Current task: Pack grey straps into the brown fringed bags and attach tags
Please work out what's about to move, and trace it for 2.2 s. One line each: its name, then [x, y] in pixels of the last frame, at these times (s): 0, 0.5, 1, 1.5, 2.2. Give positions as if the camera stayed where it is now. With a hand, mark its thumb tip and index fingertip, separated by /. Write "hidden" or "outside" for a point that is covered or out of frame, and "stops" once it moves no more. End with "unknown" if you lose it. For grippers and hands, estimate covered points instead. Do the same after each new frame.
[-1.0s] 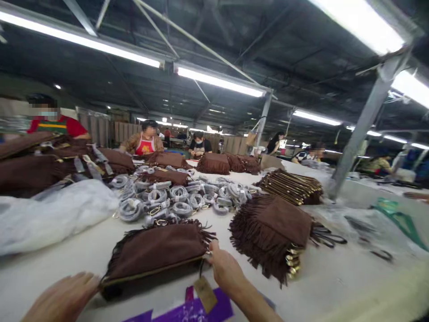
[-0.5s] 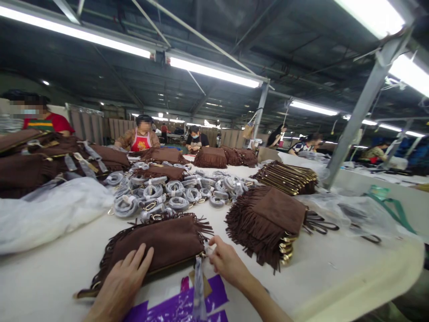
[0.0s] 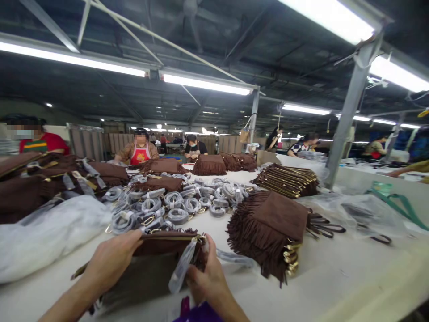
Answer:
brown fringed bag: [161, 259] [157, 262] [158, 267] [160, 268] [163, 266]
left hand: [137, 241]/[136, 247] [131, 245]/[130, 252] [134, 248]/[133, 253] [137, 253]/[137, 263] [136, 260]/[138, 269]
right hand: [190, 267]/[203, 235] [219, 254]/[210, 248] [201, 253]/[200, 257] [195, 266]/[195, 259] [197, 262]/[194, 244]

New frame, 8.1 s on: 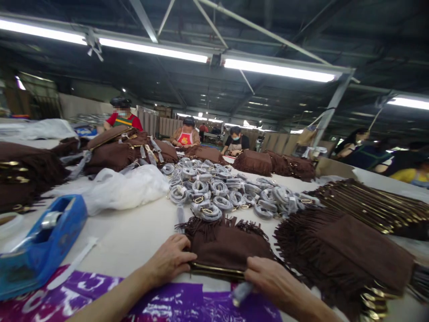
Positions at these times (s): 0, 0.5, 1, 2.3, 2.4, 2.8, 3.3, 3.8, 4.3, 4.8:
brown fringed bag: [225, 249] [228, 246] [225, 239] [235, 247] [235, 247] [243, 248] [247, 247] [238, 242] stops
left hand: [190, 269]/[197, 263] [105, 241]/[123, 230] [92, 252]/[100, 257] [238, 267]/[230, 289] [253, 283]/[241, 304] [228, 289]/[237, 275] [212, 231]/[208, 241] [206, 226]/[203, 236] stops

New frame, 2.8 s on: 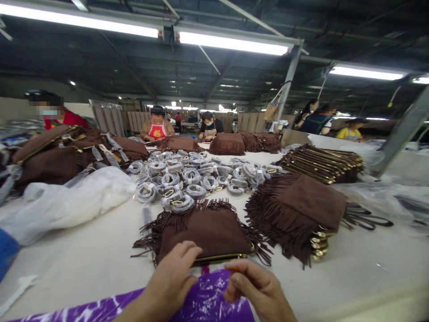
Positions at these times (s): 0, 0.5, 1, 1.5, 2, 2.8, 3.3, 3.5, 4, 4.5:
brown fringed bag: [204, 234] [207, 233] [201, 229] [198, 229] [200, 230] stops
coiled grey strap: [170, 198] [170, 198] [170, 198] [170, 198] [170, 198] [170, 198] [170, 198] [170, 198] [169, 198] [139, 189]
left hand: [192, 279]/[202, 262] [174, 226]/[172, 237] [170, 222]/[169, 232] [171, 222]/[170, 230] [170, 222]/[169, 230] [170, 224]/[169, 232] [171, 225]/[171, 232] [170, 225]/[170, 234] [166, 205]/[177, 198] [149, 188]/[149, 182]
right hand: [230, 275]/[225, 275] [216, 267]/[217, 275] [185, 242]/[188, 249] [188, 241]/[189, 249] [182, 244]/[181, 241] [181, 241]/[174, 244] [180, 238]/[173, 240] [181, 238]/[176, 241] [182, 234]/[184, 238] [181, 233]/[184, 237]

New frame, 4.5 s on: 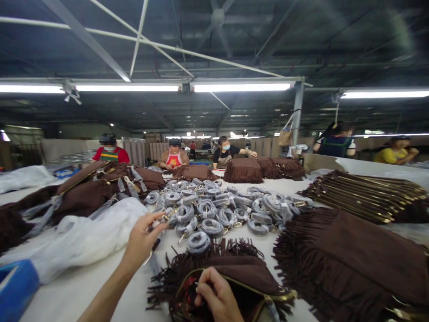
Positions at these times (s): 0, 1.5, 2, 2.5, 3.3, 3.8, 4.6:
coiled grey strap: [158, 225] [177, 269] [185, 274] [182, 283] [175, 283] stops
left hand: [167, 225]/[167, 217] [188, 282]/[190, 290] [195, 275]/[193, 289] [197, 286]/[200, 300] [196, 284]/[196, 299] [192, 277]/[194, 288] [204, 295]/[208, 305]
right hand: [199, 286]/[202, 292] [192, 284]/[198, 290] [198, 292]/[205, 295] [210, 279]/[213, 285] [230, 312]/[215, 311] [228, 309]/[224, 311] [227, 292]/[219, 295]

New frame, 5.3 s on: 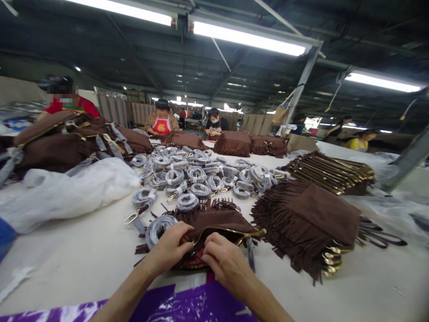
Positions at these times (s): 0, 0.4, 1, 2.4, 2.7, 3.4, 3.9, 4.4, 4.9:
brown fringed bag: [208, 234] [210, 235] [210, 235] [210, 235] [210, 235] [210, 235] [210, 235] [205, 239] [198, 237]
coiled grey strap: [162, 232] [158, 232] [159, 233] [160, 234] [159, 234] [159, 234] [167, 232] [175, 234] [205, 259]
left hand: [188, 242]/[196, 236] [185, 235]/[185, 235] [186, 238]/[188, 243] [186, 240]/[188, 245] [187, 240]/[191, 245] [186, 242]/[188, 243] [172, 229]/[175, 224] [162, 227]/[169, 224] [222, 285]/[231, 273]
right hand: [204, 253]/[204, 261] [192, 235]/[197, 242] [193, 239]/[193, 241] [193, 240]/[187, 242] [193, 239]/[191, 240] [193, 241]/[191, 246] [203, 241]/[197, 234] [222, 233]/[221, 237] [221, 232]/[220, 240]

